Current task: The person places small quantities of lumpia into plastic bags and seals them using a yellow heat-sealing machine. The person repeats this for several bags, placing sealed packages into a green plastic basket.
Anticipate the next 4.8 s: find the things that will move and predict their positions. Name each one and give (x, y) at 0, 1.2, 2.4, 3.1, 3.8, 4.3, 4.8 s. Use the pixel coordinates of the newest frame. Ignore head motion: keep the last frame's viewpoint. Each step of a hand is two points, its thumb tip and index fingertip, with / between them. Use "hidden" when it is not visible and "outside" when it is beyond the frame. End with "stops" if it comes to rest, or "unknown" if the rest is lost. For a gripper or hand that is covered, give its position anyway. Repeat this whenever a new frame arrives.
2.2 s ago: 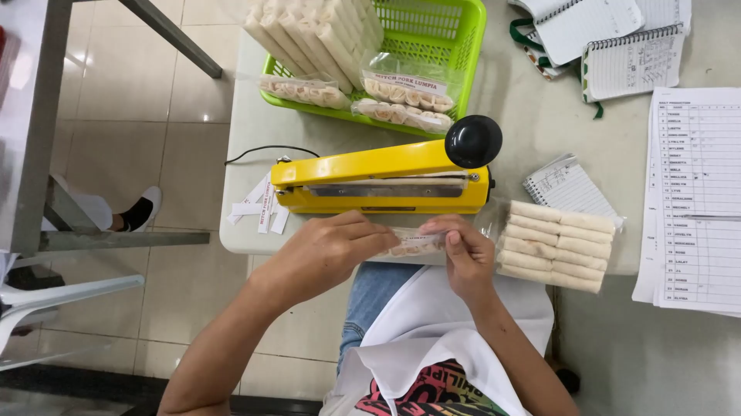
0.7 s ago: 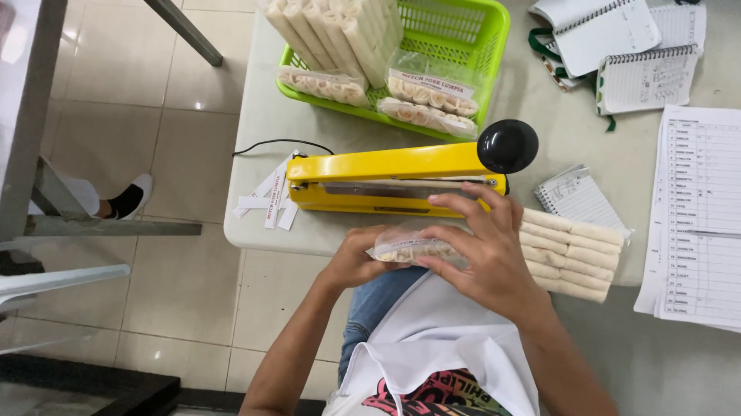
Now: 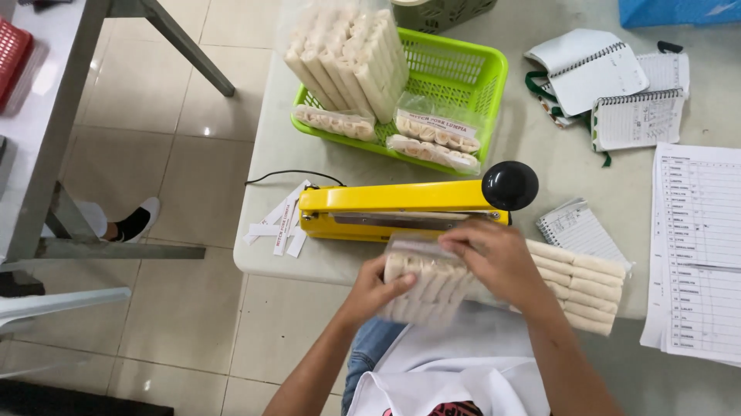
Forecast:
yellow heat sealer: (403, 210) (403, 212) (401, 209) (405, 205) (406, 202) (406, 193) (402, 205)
left hand: (421, 282)/(417, 269) (392, 246)/(398, 240) (394, 247)/(398, 239) (394, 252)/(400, 245) stops
right hand: (446, 243)/(438, 239) (482, 163)/(498, 187) (493, 164)/(500, 194) (519, 177)/(500, 195) (517, 175)/(506, 194) (500, 163)/(495, 182) (499, 172)/(497, 198)

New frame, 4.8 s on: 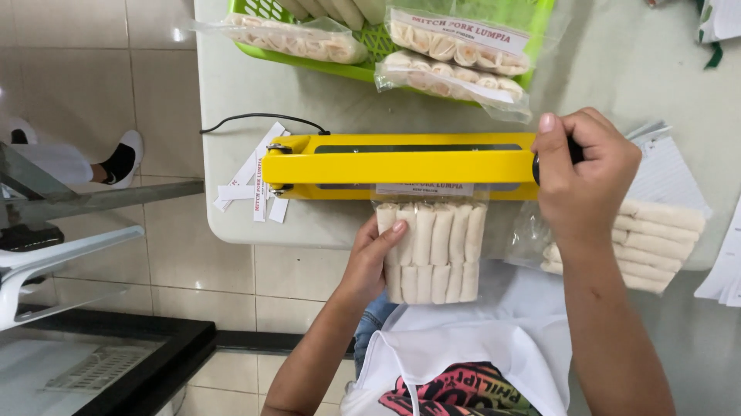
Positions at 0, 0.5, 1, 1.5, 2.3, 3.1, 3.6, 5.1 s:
clear bag of lumpia: (432, 246) (426, 244) (412, 277) outside (459, 3) stops
clear bag of lumpia: (643, 245) (643, 245) (643, 245) (643, 245) (615, 239) (539, 319) (464, 287) (471, 277)
left hand: (402, 226)/(409, 209) (401, 211)/(408, 203) (374, 315)/(361, 244) outside (529, 230)/(555, 225) (544, 362)/(555, 309) (474, 321)/(477, 281) (432, 295)/(439, 303)
right hand: (549, 117)/(542, 155) (553, 122)/(533, 156) outside/(704, 376) unknown

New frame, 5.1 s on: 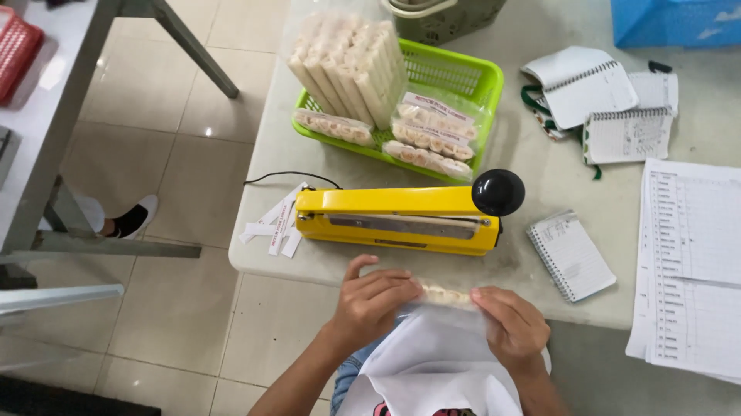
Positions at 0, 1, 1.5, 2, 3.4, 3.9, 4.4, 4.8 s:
clear bag of lumpia: (443, 296) (405, 268) (404, 264) (406, 262) (417, 284) (410, 281) (412, 276) (413, 274)
left hand: (414, 290)/(418, 296) (395, 281)/(395, 254) (392, 275)/(393, 248) (395, 270)/(394, 246) (409, 299)/(409, 262) (283, 234)/(273, 232) (275, 229)/(275, 225) (268, 230)/(272, 228)
right hand: (480, 305)/(476, 300) (460, 189)/(468, 193) (459, 173)/(481, 202) (478, 187)/(484, 209) (461, 294)/(458, 289) (453, 287)/(450, 277) (453, 278)/(449, 276) (454, 278)/(451, 273)

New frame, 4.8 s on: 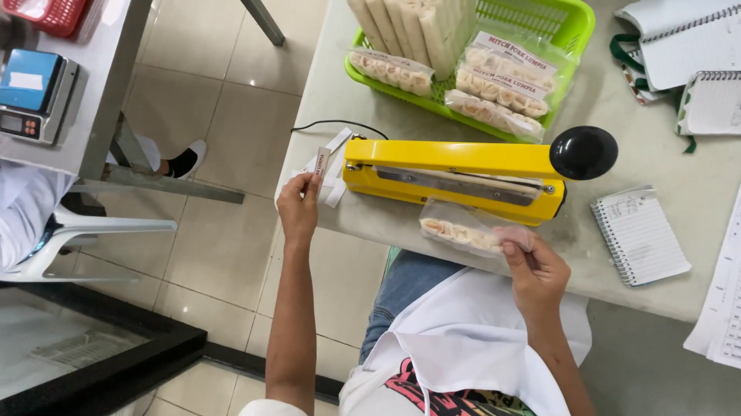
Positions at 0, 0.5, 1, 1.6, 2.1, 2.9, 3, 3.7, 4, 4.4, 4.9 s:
clear bag of lumpia: (463, 232) (459, 238) (490, 248) (481, 245) (487, 251) (468, 239) (468, 238) (452, 242) stops
printed paper label strip: (321, 164) (391, 193) (524, 248) (516, 236) (514, 245) (475, 232) (475, 232) (463, 182) stops
left hand: (314, 175)/(318, 174) (415, 220)/(420, 217) (479, 233)/(484, 240) (479, 221)/(469, 226) (472, 259)/(479, 242) (454, 248)/(464, 194) (451, 258)/(459, 192) (460, 213)/(453, 207) stops
right hand: (505, 241)/(502, 236) (508, 253)/(497, 245) (514, 258)/(496, 248) (515, 256)/(496, 249) (517, 253)/(503, 246) (533, 243)/(516, 240) (533, 241)/(516, 238) (606, 141)/(594, 147) (535, 130)/(562, 157) (544, 140)/(553, 171) (554, 145)/(556, 179)

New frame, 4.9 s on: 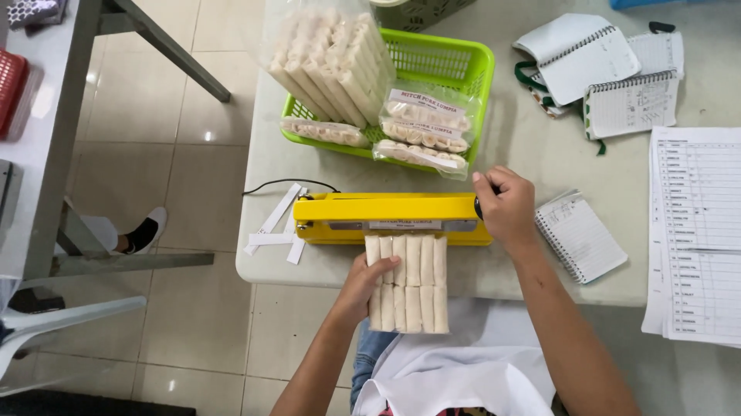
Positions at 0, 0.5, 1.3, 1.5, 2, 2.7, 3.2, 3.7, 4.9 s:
clear bag of lumpia: (408, 278) (404, 275) outside (434, 61) (425, 97) stops
printed paper label strip: (405, 225) (404, 225) outside (437, 34) hidden hidden hidden hidden hidden
large bunch of bagged lumpia: (330, 67) (330, 67) (330, 67) (330, 67) (339, 56) (349, 65) (357, 33) (617, 42) (613, 250)
left hand: (405, 253)/(401, 247) (408, 253)/(404, 247) (448, 7)/outside (411, 62)/(413, 11) (341, 24)/(298, 27) (342, 30)/(301, 38) outside/(317, 25) outside (538, 234)/(532, 248)
right hand: (479, 175)/(488, 205) (484, 174)/(478, 197) outside (454, 50)/(447, 46) (477, 81)/(451, 97) (473, 94)/(455, 100) (475, 88)/(458, 103) (470, 139)/(463, 148) (644, 243)/(640, 235)

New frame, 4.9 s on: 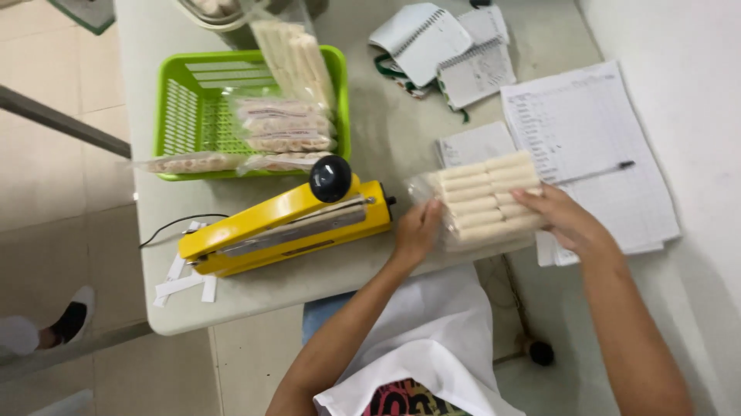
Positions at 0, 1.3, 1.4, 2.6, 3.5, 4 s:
large bunch of bagged lumpia: (486, 202) (507, 212) stops
small bunch of bagged lumpia: (295, 64) (370, 140) (410, 242) (500, 215) (454, 191) (494, 174)
left hand: (435, 205)/(438, 219) outside/(296, 8) (352, 159)/(359, 153) (425, 211)/(432, 212) (507, 181)/(498, 145) (502, 179)/(479, 149)
right hand: (511, 190)/(517, 184) (469, 208)/(441, 194) (463, 233)/(438, 230) (540, 190)/(536, 190) (516, 172)/(513, 139) (498, 181)/(492, 158)

